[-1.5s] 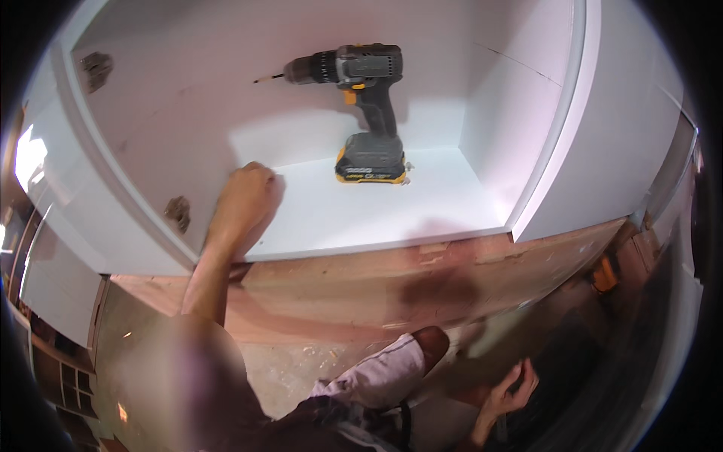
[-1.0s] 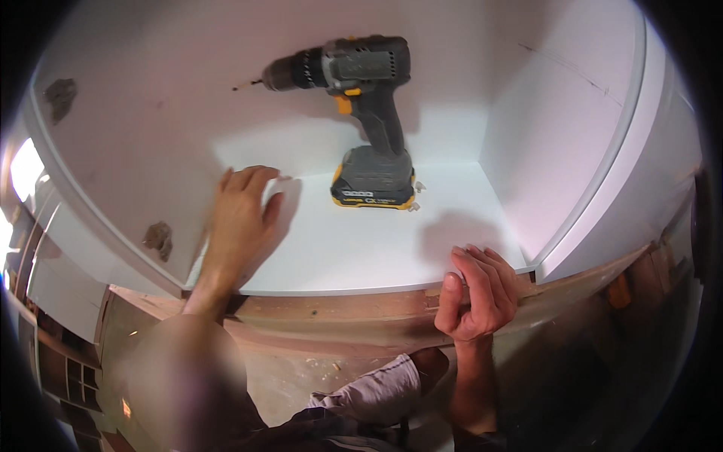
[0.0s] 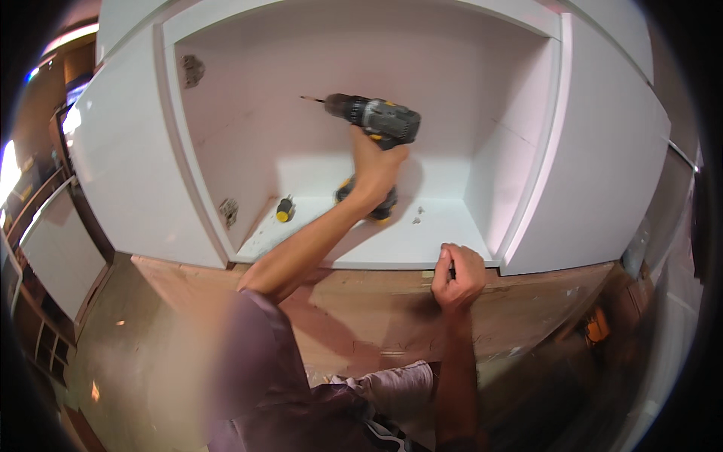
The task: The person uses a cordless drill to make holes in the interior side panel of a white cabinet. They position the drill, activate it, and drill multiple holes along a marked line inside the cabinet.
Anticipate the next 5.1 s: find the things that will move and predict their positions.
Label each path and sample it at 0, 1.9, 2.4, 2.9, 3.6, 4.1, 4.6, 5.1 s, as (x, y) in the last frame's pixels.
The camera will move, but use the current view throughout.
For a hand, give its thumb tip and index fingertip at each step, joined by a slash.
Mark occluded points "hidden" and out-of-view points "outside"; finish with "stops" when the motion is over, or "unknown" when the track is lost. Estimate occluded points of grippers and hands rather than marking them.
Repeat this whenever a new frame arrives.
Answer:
grey and yellow cordless drill: (375, 136) hidden (414, 156) (422, 158) (419, 159) (430, 137) (441, 113) (413, 101)
right hand: (448, 251)/(448, 248) (238, 291)/(249, 259) (237, 304)/(239, 284) (315, 282)/(305, 259) (265, 287)/(271, 257) (262, 310)/(253, 293) (410, 231)/(480, 177) (365, 181)/(414, 164)

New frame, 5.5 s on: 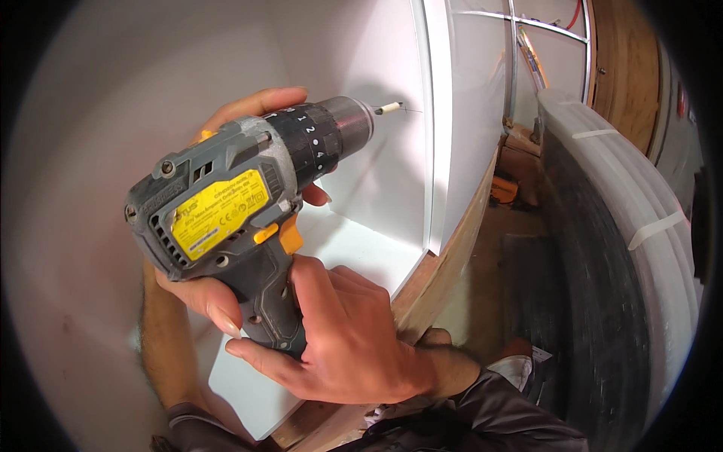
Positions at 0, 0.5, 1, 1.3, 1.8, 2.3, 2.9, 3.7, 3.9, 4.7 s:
grey and yellow cordless drill: (249, 215) (256, 215) (268, 241) (270, 250) (272, 255) (275, 234) (262, 219) (259, 198) stops
left hand: (243, 311)/(283, 66) (202, 344)/(261, 91) (247, 305)/(301, 155) (257, 338)/(309, 160) (311, 216)/(343, 94) (213, 319)/(327, 144) (230, 309)/(306, 144) (217, 280)/(296, 118) (211, 278)/(285, 107) (203, 313)/(286, 125)
right hand: (244, 340)/(287, 276) (253, 330)/(292, 260) (260, 330)/(294, 273) (253, 335)/(300, 264) (252, 322)/(309, 230) (244, 289)/(304, 226) (227, 275)/(293, 231) (217, 264)/(288, 213) (217, 265)/(287, 214) (230, 278)/(294, 231)

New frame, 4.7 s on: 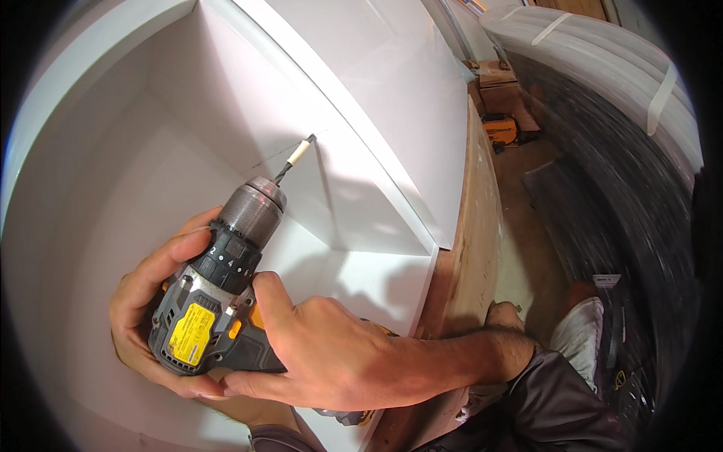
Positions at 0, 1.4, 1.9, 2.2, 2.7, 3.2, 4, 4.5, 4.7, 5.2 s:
grey and yellow cordless drill: (217, 303) (224, 345) (231, 321) (230, 323) (226, 327) (227, 323) (227, 323) (227, 324) (227, 323) (235, 314)
left hand: (223, 411)/(195, 243) (195, 342)/(216, 233) (256, 334)/(220, 253) (257, 335)/(227, 258) (258, 336)/(231, 264) (256, 338)/(231, 267) (256, 338)/(231, 269) (259, 337)/(233, 269) (255, 337)/(231, 264) (251, 345)/(227, 220)
right hand: (237, 373)/(276, 310) (250, 395)/(267, 333) (256, 390)/(275, 336) (257, 394)/(274, 332) (256, 397)/(273, 320) (244, 401)/(270, 325) (247, 396)/(269, 330) (248, 397)/(270, 320) (248, 398)/(268, 321) (256, 396)/(285, 329)

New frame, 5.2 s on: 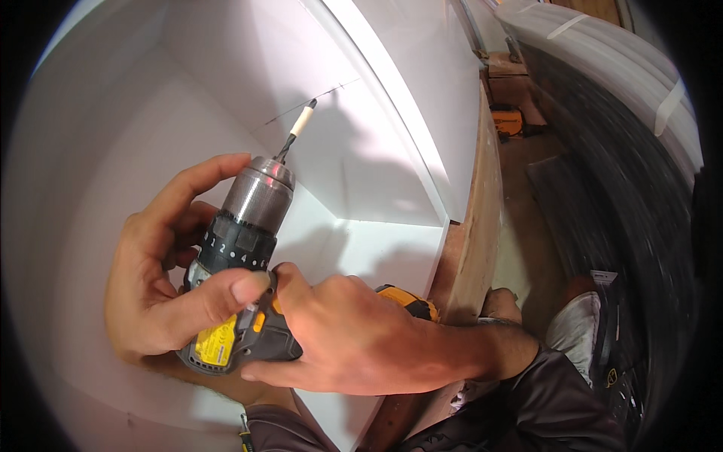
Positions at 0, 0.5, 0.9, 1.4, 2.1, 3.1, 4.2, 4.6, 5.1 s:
grey and yellow cordless drill: (239, 271) (257, 348) (270, 347) (256, 319) (254, 277) (237, 274) (227, 277) stops
left hand: (261, 300)/(242, 163) (184, 105)/(215, 122) (195, 97)/(210, 129) outside/(236, 165) (251, 406)/(239, 168) (226, 396)/(218, 169) (214, 397)/(201, 184) unknown
right hand: (255, 368)/(290, 293) (307, 391)/(324, 331) (325, 385)/(344, 334) (304, 421)/(346, 328) (294, 382)/(334, 335) (258, 377)/(317, 302) (249, 370)/(298, 297) (248, 367)/(298, 297) (250, 362)/(297, 296)

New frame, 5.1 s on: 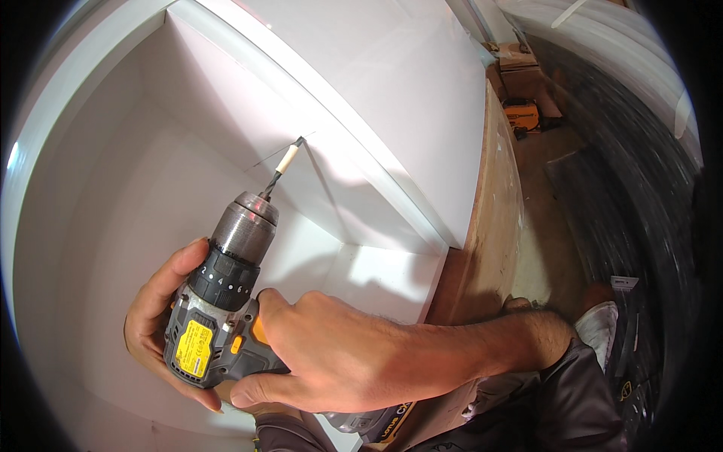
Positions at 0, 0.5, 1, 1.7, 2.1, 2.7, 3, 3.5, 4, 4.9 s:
grey and yellow cordless drill: (221, 323) (224, 323) (232, 330) (234, 333) (254, 337) (233, 355) (234, 351) (228, 341) stops
right hand: (239, 396)/(286, 335) (239, 392)/(290, 334) (255, 411)/(305, 347) (244, 378)/(263, 334) (261, 378)/(278, 343) (241, 384)/(275, 367) (240, 383)/(272, 373) (234, 377)/(276, 359) (238, 379)/(279, 363) (251, 385)/(253, 383)

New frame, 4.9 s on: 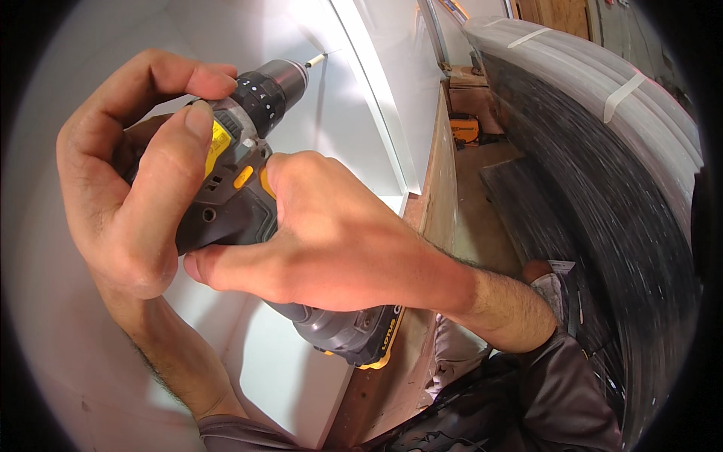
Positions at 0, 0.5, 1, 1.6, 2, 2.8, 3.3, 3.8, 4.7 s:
grey and yellow cordless drill: (237, 190) (237, 191) (238, 186) (246, 182) (250, 179) (252, 177) (250, 181) (242, 184) (255, 181)
left hand: (190, 120)/(213, 96) (164, 139)/(214, 94) (192, 110)/(215, 91) (204, 97)/(224, 87) (211, 90)/(227, 84) (214, 85)/(232, 83) (204, 105)/(234, 82) (200, 105)/(222, 83) (219, 101)/(229, 79)
right hand: (230, 282)/(234, 277) (241, 282)/(228, 270) (232, 275)/(241, 276) (231, 262)/(255, 261) (227, 252)/(272, 251) (230, 246)/(276, 250) (225, 264)/(254, 242) (218, 254)/(262, 250) (224, 248)/(265, 244)

